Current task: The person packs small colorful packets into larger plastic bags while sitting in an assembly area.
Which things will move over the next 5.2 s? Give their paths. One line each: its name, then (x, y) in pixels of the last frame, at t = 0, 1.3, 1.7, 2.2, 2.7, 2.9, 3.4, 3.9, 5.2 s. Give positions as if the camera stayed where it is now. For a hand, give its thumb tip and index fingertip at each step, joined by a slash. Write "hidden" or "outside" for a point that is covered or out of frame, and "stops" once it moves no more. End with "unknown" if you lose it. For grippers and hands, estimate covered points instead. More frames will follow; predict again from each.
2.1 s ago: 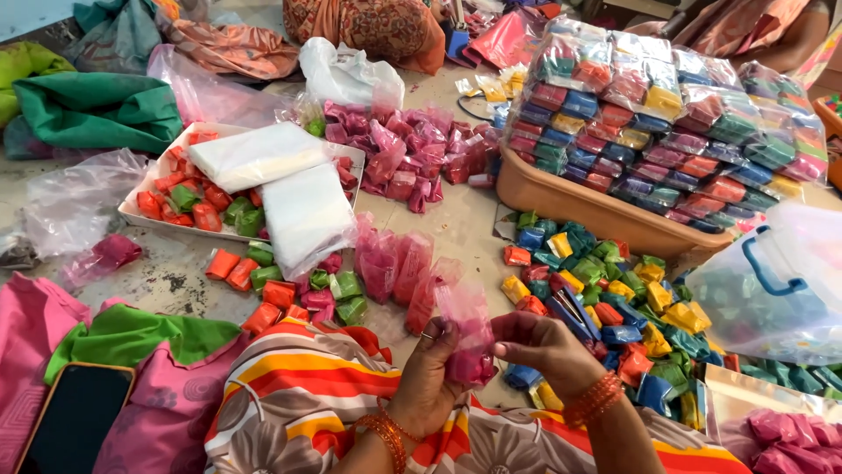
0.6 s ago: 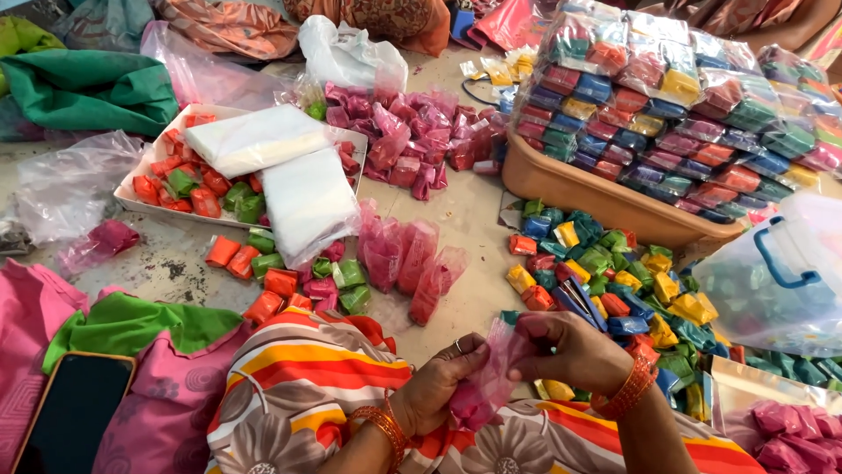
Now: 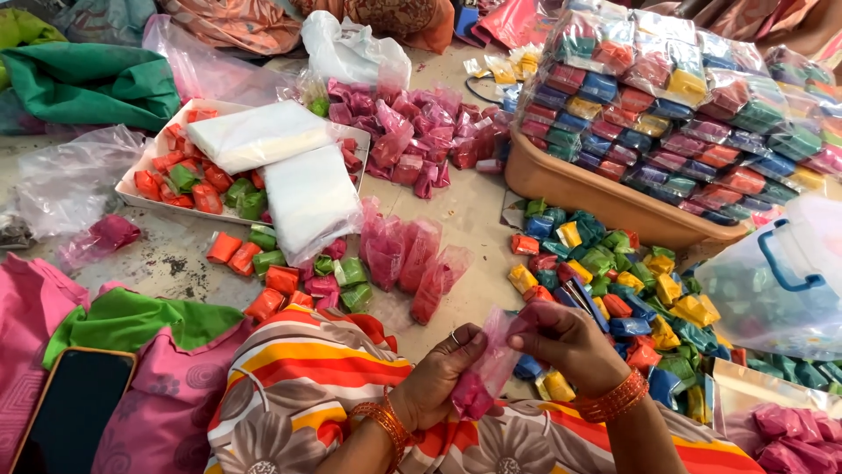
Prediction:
small translucent pink packet: (485, 369) (476, 344) (472, 341) (478, 345) (488, 351) (490, 344) (495, 340) (496, 338) (473, 353)
left hand: (478, 334)/(490, 338) (456, 318)/(465, 324) (469, 329)/(478, 322) (473, 328)/(484, 333) (493, 343)/(504, 334) (494, 347)/(503, 334) (491, 355)/(501, 327) (498, 346)/(508, 330) (464, 322)/(471, 322)
right hand: (513, 342)/(515, 342) (549, 312)/(549, 314) (492, 350)/(497, 340) (496, 348)/(499, 338) (504, 342)/(521, 326) (507, 343)/(515, 335) (501, 350)/(517, 327) (515, 337)/(522, 336) (497, 361)/(489, 352)

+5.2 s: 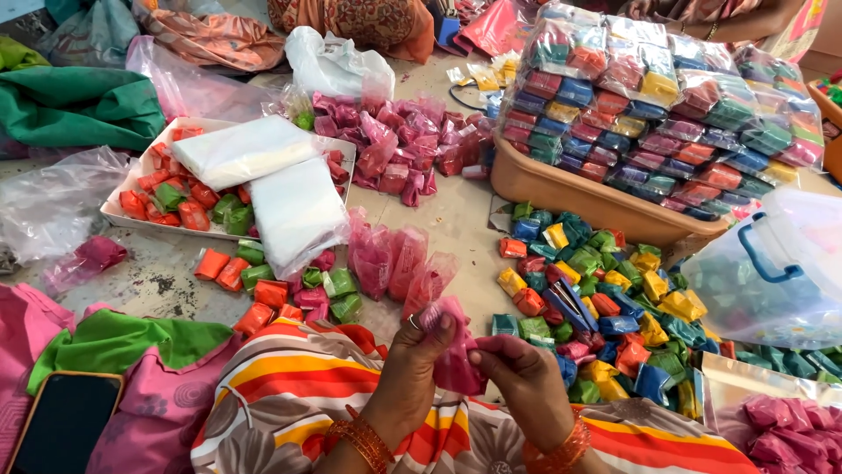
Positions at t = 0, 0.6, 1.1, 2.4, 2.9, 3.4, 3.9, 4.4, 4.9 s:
small translucent pink packet: (454, 350) (452, 335) (455, 339) (482, 322) (498, 323) (490, 320) (482, 325) (466, 320) (459, 340)
left hand: (444, 320)/(450, 320) (447, 308)/(451, 308) (456, 311)/(461, 317) (472, 325)/(471, 311) (476, 336)/(482, 325) (467, 318)/(466, 312) (467, 328)/(467, 321) (448, 325)/(443, 308) (432, 339)/(447, 328)
right hand: (478, 357)/(471, 349) (463, 354)/(473, 344) (471, 350)/(489, 343) (494, 336)/(500, 331) (513, 328)/(517, 323) (506, 332)/(512, 328) (483, 334)/(480, 327) (471, 324)/(473, 314) (467, 344)/(467, 334)

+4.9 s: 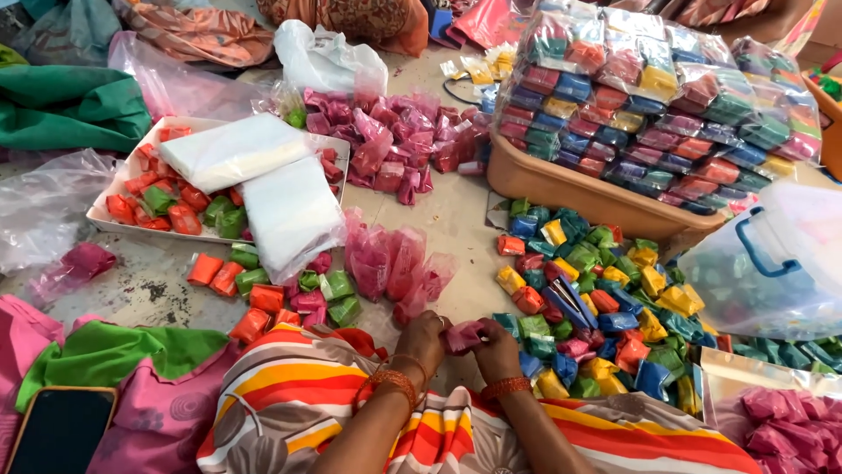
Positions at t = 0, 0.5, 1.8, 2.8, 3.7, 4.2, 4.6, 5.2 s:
small translucent pink packet: (462, 337) (465, 328) (463, 344) (477, 348) (464, 336) (467, 350) (466, 347) (461, 347)
left hand: (435, 336)/(450, 324) (465, 322)/(466, 317) (469, 327)/(476, 320) (480, 355)/(482, 350) (449, 332)/(452, 321) (444, 341)/(453, 334) stops
right hand: (469, 341)/(469, 330) (472, 330)/(470, 323) (472, 318)/(477, 319) (480, 317)/(468, 314) (472, 337)/(478, 333) (474, 350)/(471, 342) stops

